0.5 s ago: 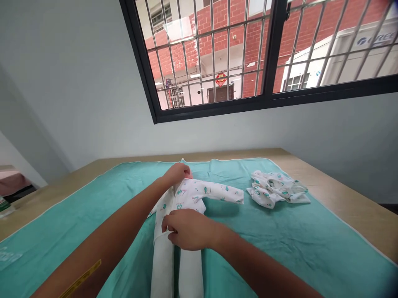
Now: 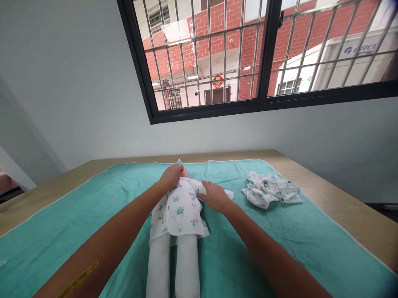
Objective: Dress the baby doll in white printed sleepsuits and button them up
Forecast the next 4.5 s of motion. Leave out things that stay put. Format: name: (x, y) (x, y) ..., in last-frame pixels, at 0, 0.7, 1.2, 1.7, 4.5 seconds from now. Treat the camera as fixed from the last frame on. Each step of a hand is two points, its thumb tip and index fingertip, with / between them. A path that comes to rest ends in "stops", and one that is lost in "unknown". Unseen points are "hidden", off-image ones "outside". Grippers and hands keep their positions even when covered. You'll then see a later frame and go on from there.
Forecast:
white printed long-sleeved baby top: (180, 207) (183, 203) (180, 196) (186, 195) (186, 195)
white printed baby pants: (271, 190) (271, 190) (271, 190) (268, 190) outside
left hand: (179, 174)/(183, 175) (171, 233)/(176, 221) (149, 228)/(154, 224) (144, 225)/(142, 219) outside
right hand: (199, 193)/(202, 188) (199, 194)/(195, 186) (200, 219)/(194, 219) (261, 188)/(258, 184) outside

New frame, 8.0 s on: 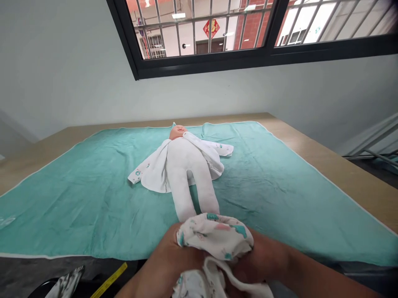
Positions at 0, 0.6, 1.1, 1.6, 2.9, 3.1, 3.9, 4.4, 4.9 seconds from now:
white printed baby pants: (215, 248) (235, 266) (232, 268) (230, 270) (219, 235) (218, 237) (211, 220) (208, 219) (206, 229)
right hand: (224, 275)/(210, 264) (237, 287)/(234, 287) unknown

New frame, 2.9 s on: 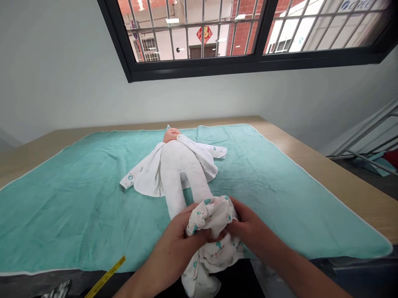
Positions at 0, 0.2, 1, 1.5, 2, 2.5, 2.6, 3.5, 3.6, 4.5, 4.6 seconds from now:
white printed baby pants: (213, 238) (212, 240) (205, 223) (202, 222) (200, 232) (196, 217) (192, 217) (182, 217) (183, 218) (185, 216) (183, 214)
left hand: (215, 230)/(223, 208) (212, 237)/(219, 207) (196, 203)/(196, 180) (198, 205)/(197, 195) (194, 200)/(192, 195) (186, 202)/(185, 203) (182, 194)/(181, 195) (171, 173)/(177, 172) (169, 173)/(174, 176) (177, 207)/(178, 190) (173, 200)/(173, 186)
right hand: (222, 224)/(212, 204) (225, 241)/(214, 203) (221, 208)/(211, 189) (212, 190)/(212, 186) (188, 209)/(197, 198) (197, 191)/(195, 183) (191, 203)/(187, 191) (182, 186)/(167, 179) (179, 201)/(166, 192) (173, 195)/(164, 190) (172, 192)/(162, 189)

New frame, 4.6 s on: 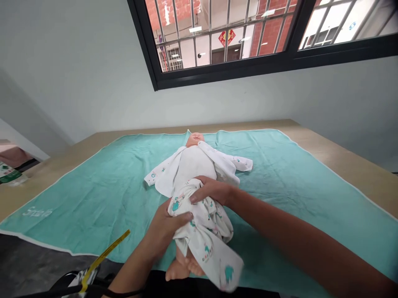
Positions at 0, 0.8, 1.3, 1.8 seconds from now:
white printed baby pants: (202, 227) (195, 219) (186, 217) (190, 219)
left hand: (193, 210)/(193, 194) (190, 217)/(193, 206) (173, 192)/(176, 189) (185, 221)/(185, 198)
right hand: (192, 202)/(182, 196) (183, 196)/(176, 191) (180, 218)/(169, 204) (185, 200)/(177, 197)

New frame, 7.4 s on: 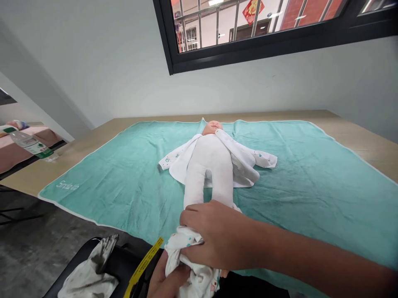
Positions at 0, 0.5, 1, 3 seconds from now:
white printed baby pants: (194, 261) (195, 265) (196, 256) (191, 243)
right hand: (186, 253)/(197, 240) (198, 268)/(197, 241) (205, 245)/(203, 231) (195, 235)/(190, 222)

